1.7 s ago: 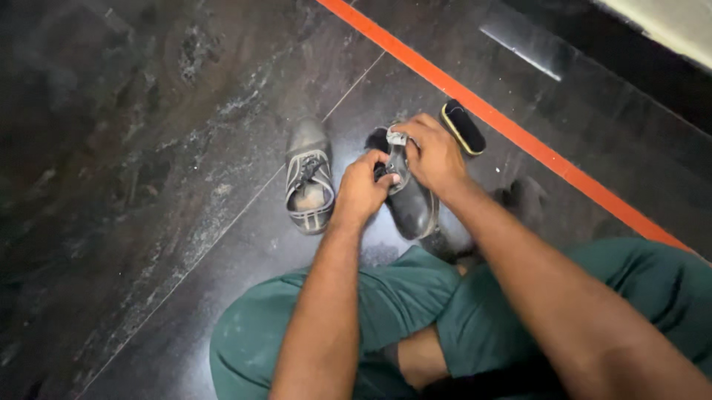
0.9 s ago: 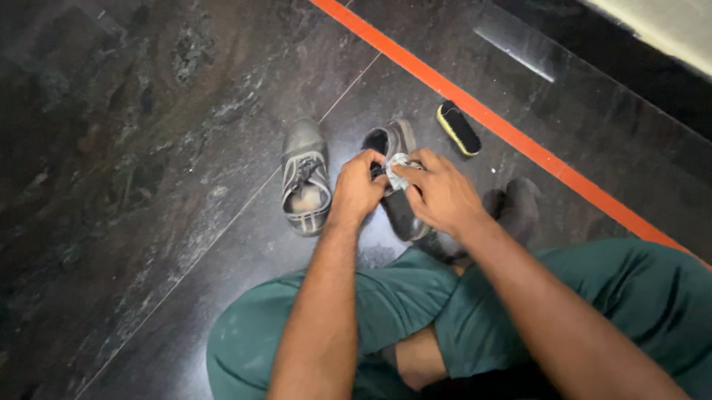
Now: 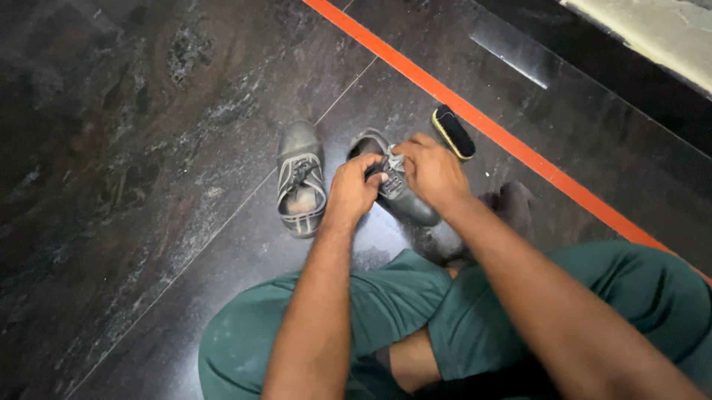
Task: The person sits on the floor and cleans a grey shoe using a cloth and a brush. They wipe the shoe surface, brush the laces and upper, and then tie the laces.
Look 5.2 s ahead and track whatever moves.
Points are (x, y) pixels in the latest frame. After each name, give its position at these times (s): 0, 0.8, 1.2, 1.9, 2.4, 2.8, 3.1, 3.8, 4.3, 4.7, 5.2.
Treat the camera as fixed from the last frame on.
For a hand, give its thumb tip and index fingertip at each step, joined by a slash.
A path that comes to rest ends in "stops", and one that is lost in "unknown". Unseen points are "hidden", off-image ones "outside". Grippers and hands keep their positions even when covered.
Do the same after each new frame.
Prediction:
dark grey lace-up shoe: (393, 182) (393, 188) (392, 177) (388, 170) (389, 166) (389, 162) (390, 163) (399, 159) (400, 164) (401, 161) (396, 167)
grey striped cloth: (396, 161) (424, 194) (404, 193) (402, 171) (398, 171) (409, 161) (432, 150) (414, 133) (460, 149) (414, 132) (455, 140)
left hand: (385, 176)/(381, 159) (378, 182)/(380, 168) (379, 173)/(371, 164) (375, 171)/(368, 161) (376, 170)/(368, 162) (378, 168)/(366, 162) (379, 169)/(367, 164) (402, 191)/(387, 160) (399, 194)/(390, 150) (398, 197)/(394, 151) (397, 195)/(382, 157)
right hand: (407, 158)/(394, 151) (425, 195)/(421, 182) (415, 192)/(406, 182) (410, 173)/(402, 163) (408, 175)/(400, 163) (420, 167)/(411, 155) (433, 153)/(433, 136) (421, 140)/(414, 130) (411, 142)/(397, 131) (423, 135)/(407, 125) (410, 150)/(395, 140)

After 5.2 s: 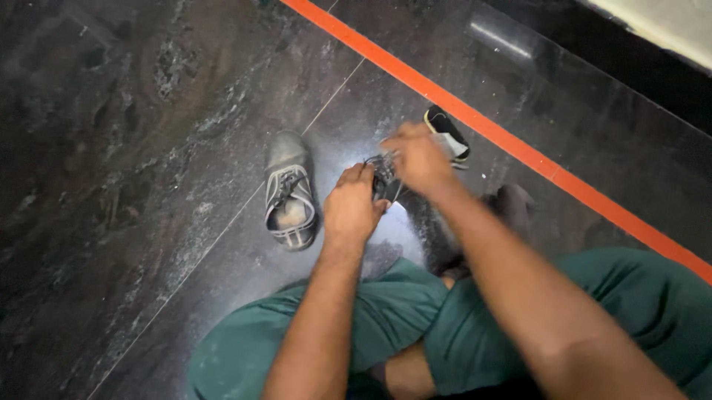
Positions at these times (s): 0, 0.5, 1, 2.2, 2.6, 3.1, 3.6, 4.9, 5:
dark grey lace-up shoe: (385, 177) (384, 178) (386, 173) (379, 170) (375, 175) (366, 166) (363, 167) (365, 171) (367, 173)
grey striped cloth: (447, 146) (447, 145) (406, 146) (396, 161) (408, 160) (371, 158) (374, 167) (374, 168) (382, 177)
left hand: (387, 206)/(370, 166) (386, 206)/(370, 165) (385, 201)/(368, 169) (363, 186)/(363, 163) (365, 189)/(370, 177) (348, 174)/(351, 160) (347, 176)/(351, 162) (354, 178)/(356, 166) (354, 180)/(359, 165)
right hand: (401, 157)/(384, 147) (401, 158)/(382, 150) (414, 159)/(400, 145) (400, 168)/(399, 154) (403, 159)/(401, 144) (380, 160)/(371, 146) (387, 172)/(377, 156) (386, 175)/(378, 157) (391, 184)/(383, 166)

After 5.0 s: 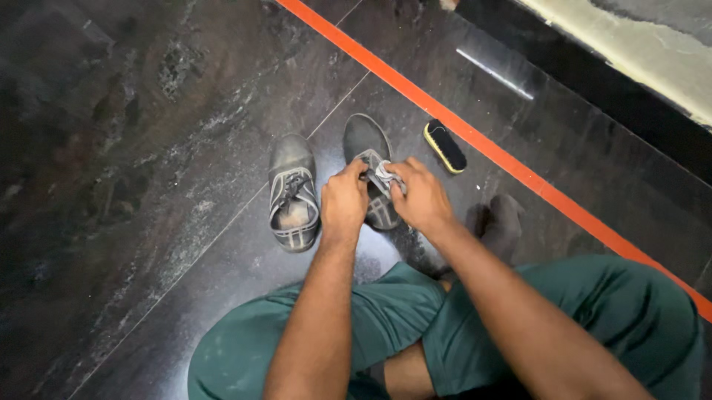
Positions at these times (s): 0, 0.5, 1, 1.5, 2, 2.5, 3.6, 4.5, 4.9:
dark grey lace-up shoe: (372, 172) (371, 171) (377, 173) (390, 168) (386, 172) (378, 170) (388, 180) stops
grey striped cloth: (388, 174) (390, 181) (446, 196) (461, 175) (461, 175) (488, 120) (480, 125) stops
yellow and black shoe brush: (445, 146) (445, 146) (445, 146) (456, 126) (453, 118) (437, 151) (402, 138) (393, 137) (386, 143)
left hand: (359, 178)/(364, 165) (366, 174)/(366, 170) (379, 191)/(369, 165) (382, 185)/(365, 170) (380, 187)/(364, 171) (372, 213)/(376, 197) (372, 192)/(381, 179) stops
right hand: (394, 184)/(387, 166) (402, 192)/(394, 176) (428, 174)/(424, 159) (453, 144)/(471, 124) (450, 139)/(472, 114) (442, 170)/(447, 148) (406, 152)/(396, 124) (400, 147)/(388, 129) (399, 153)/(386, 138)

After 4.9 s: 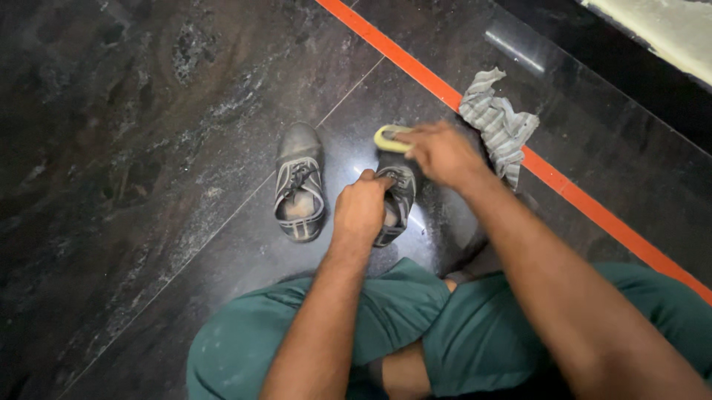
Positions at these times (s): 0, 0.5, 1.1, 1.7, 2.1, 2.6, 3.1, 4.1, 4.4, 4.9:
yellow and black shoe brush: (397, 140) (417, 123) (397, 144) (391, 155) (388, 155) (401, 147) (419, 136) (387, 162) (412, 136) (418, 145)
left hand: (377, 196)/(391, 181) (378, 194)/(393, 181) (379, 199)/(391, 186) (379, 198)/(390, 184) (378, 197)/(389, 183) (380, 196)/(390, 183) (378, 196)/(386, 180) (374, 193)/(376, 182) (374, 191)/(379, 178) (372, 185)/(378, 171)
right hand: (410, 151)/(398, 134) (423, 136)/(416, 119) (408, 158)/(397, 143) (412, 167)/(392, 153) (403, 168)/(387, 152) (416, 158)/(399, 139) (424, 153)/(416, 129) (398, 176)/(383, 155) (419, 156)/(416, 131) (416, 165)/(421, 131)

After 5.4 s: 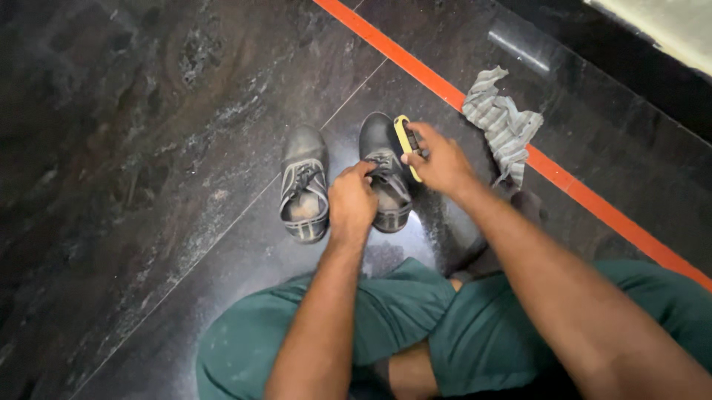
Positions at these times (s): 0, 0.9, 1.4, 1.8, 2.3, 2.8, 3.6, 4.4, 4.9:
dark grey lace-up shoe: (384, 172) (382, 169) (385, 162) (383, 161) (386, 159) (377, 159) stops
yellow and black shoe brush: (409, 147) (401, 166) (399, 121) (412, 172) (380, 109) (409, 168) (415, 172) (387, 129) (394, 155)
right hand: (401, 156)/(408, 120) (394, 180)/(405, 143) (392, 137)/(395, 103) (406, 189)/(410, 153) (378, 127)/(375, 96) (405, 185)/(405, 153) (408, 189)/(412, 157) (387, 151)/(384, 120) (394, 176)/(391, 141)

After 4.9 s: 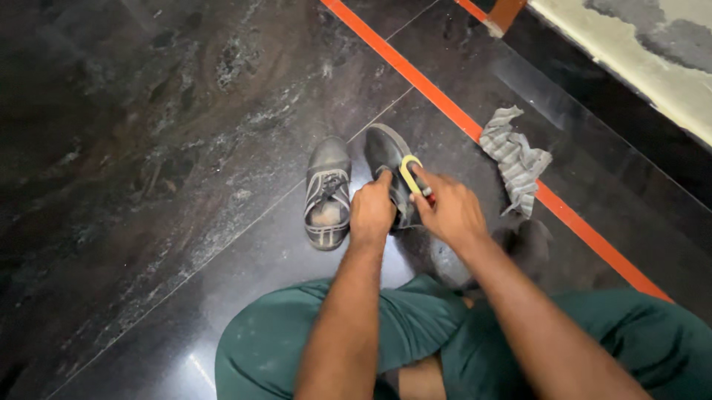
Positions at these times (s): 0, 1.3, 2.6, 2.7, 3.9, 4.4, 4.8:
dark grey lace-up shoe: (394, 178) (396, 174) (405, 179) (405, 180) (405, 196) (411, 202) (411, 202)
yellow and black shoe brush: (416, 178) (423, 202) (411, 154) (418, 166) (423, 183) (416, 172) (414, 169)
left hand: (384, 197)/(387, 179) (389, 188)/(389, 179) (400, 190)/(398, 183) (400, 191)/(398, 182) (397, 198)/(407, 191) (400, 205)/(412, 194) (398, 208)/(412, 196)
right hand: (415, 197)/(415, 165) (425, 222)/(423, 191) (412, 173)/(413, 145) (417, 186)/(420, 157) (418, 197)/(421, 169) (424, 186)/(416, 162) (425, 184)/(415, 162)

